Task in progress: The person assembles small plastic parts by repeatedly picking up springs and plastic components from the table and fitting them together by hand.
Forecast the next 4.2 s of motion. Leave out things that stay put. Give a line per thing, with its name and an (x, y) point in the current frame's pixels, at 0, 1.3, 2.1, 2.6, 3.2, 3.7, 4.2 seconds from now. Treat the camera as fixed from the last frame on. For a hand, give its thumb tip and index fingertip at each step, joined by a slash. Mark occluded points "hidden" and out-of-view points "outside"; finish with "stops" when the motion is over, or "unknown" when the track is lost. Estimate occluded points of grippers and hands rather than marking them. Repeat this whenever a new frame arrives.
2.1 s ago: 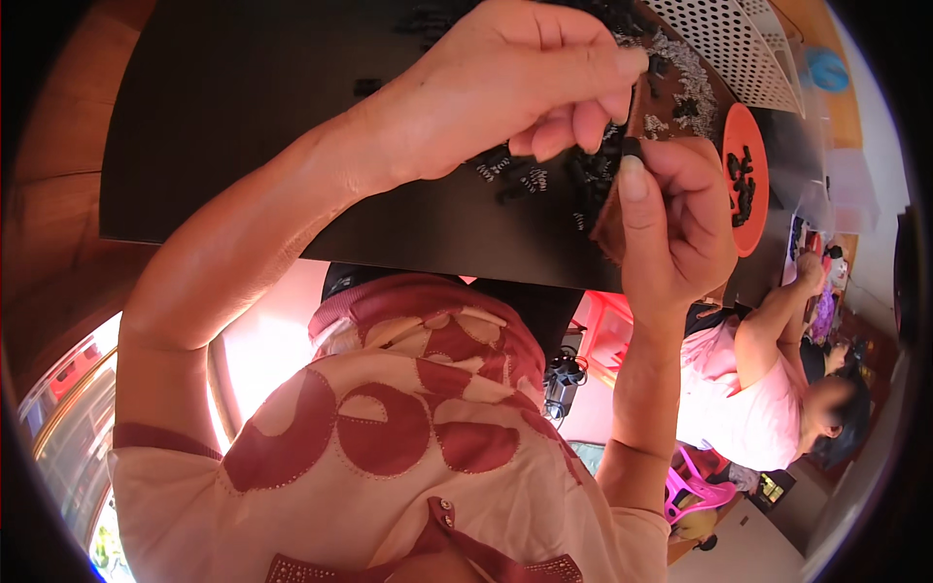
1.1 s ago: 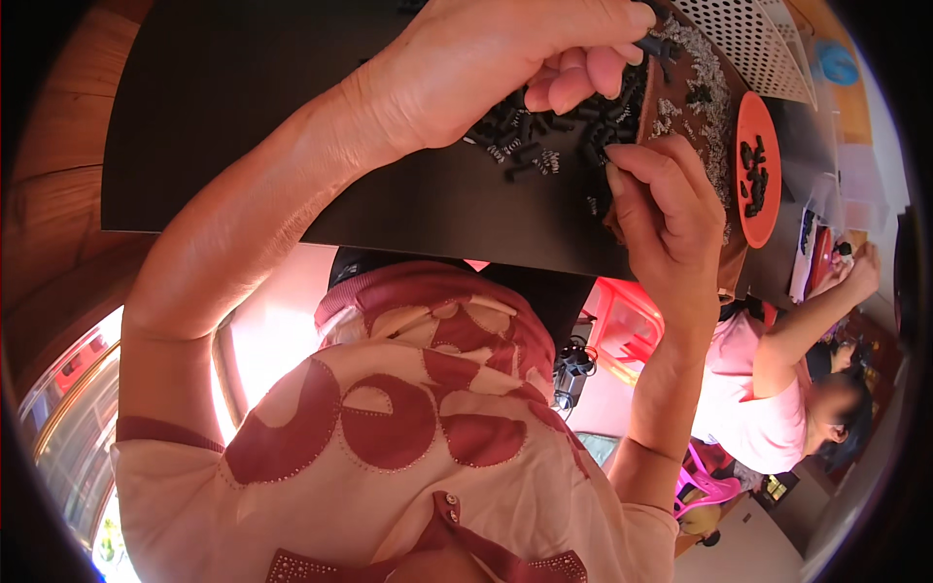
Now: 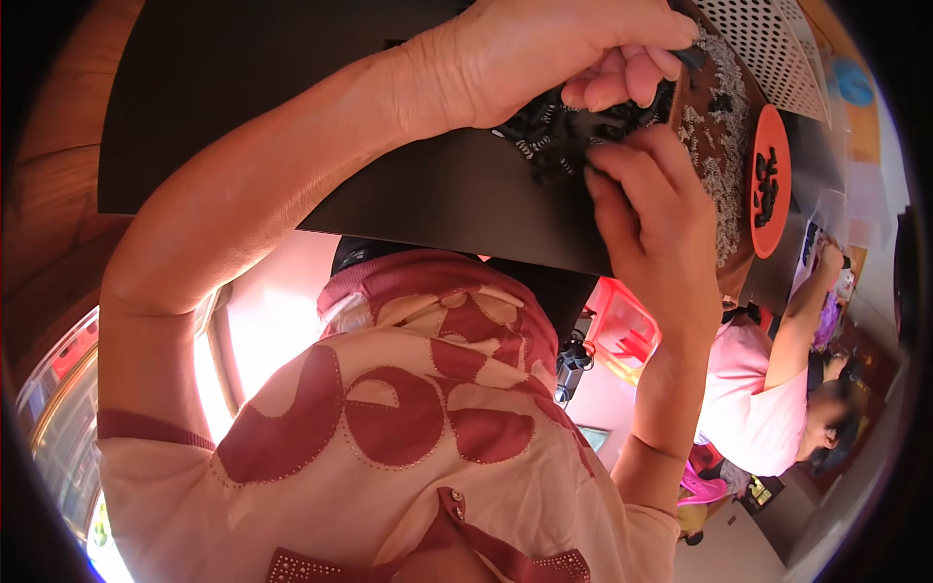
black plastic housing: (690, 57) (693, 149) (706, 77) (686, 39) (691, 50) (694, 61) (687, 100)
small black plastic insert: hidden hidden hidden hidden (583, 123) (635, 134) hidden
left hand: (679, 6)/(666, 53) (692, 101)/(669, 149) (690, 54)/(684, 105) outside/(663, 47) (679, 5)/(670, 61) (676, 15)/(671, 70) (684, 46)/(670, 94)
right hand: (601, 176)/(602, 157) (718, 168)/(705, 165) (719, 126)/(720, 118) (607, 141)/(608, 127) (580, 130)/(599, 117) (625, 153)/(649, 147) (672, 166)/(689, 131)

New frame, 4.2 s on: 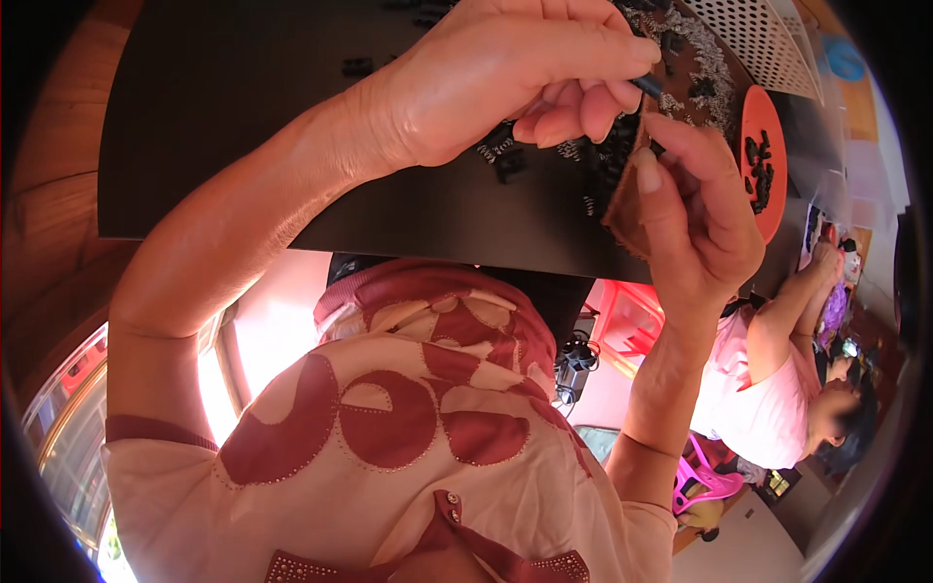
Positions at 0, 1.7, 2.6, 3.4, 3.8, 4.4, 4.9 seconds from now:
black plastic housing: (647, 86) (655, 135) (650, 140) (653, 157) (631, 152) (621, 128) (631, 127)
small black plastic insert: hidden (675, 152) (665, 155) (666, 171) (639, 161) hidden hidden
left hand: (638, 31)/(629, 83) (657, 95)/(629, 143) (662, 89)/(637, 145) (680, 117)/(632, 170) (657, 111)/(615, 165) (653, 79)/(614, 141) (631, 70)/(604, 129)
right hand: (644, 156)/(656, 118) (688, 164)/(694, 159) (678, 170)/(683, 161) (692, 177)/(680, 123) (653, 155)/(637, 81) (642, 121)/(628, 53) (684, 137)/(666, 41)

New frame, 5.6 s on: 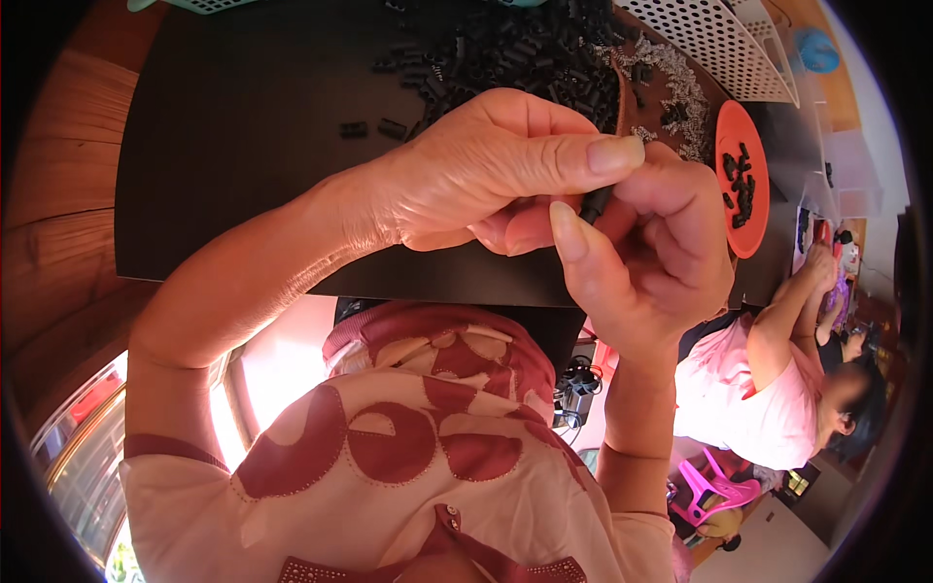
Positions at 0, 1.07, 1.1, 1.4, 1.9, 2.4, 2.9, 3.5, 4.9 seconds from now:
black plastic housing: (595, 203) (743, 173) (747, 174) hidden hidden hidden hidden hidden hidden
black plastic housing: hidden hidden hidden hidden hidden hidden (515, 173) (570, 162) (599, 116)
left hand: (642, 138)/(590, 195) (611, 74)/(551, 173) (596, 52)/(546, 159) (558, 52)/(532, 139) outside/(531, 81) outside/(544, 75) outside/(547, 78) outside/(549, 78) (621, 84)/(594, 130)
right hand: (555, 206)/(608, 184) (723, 181)/(736, 175) (738, 174)/(745, 170) (753, 177)/(749, 172) (554, 179)/(551, 164) (529, 182)/(522, 165) (523, 184)/(527, 170) (567, 175)/(578, 159) (564, 201)/(566, 180)

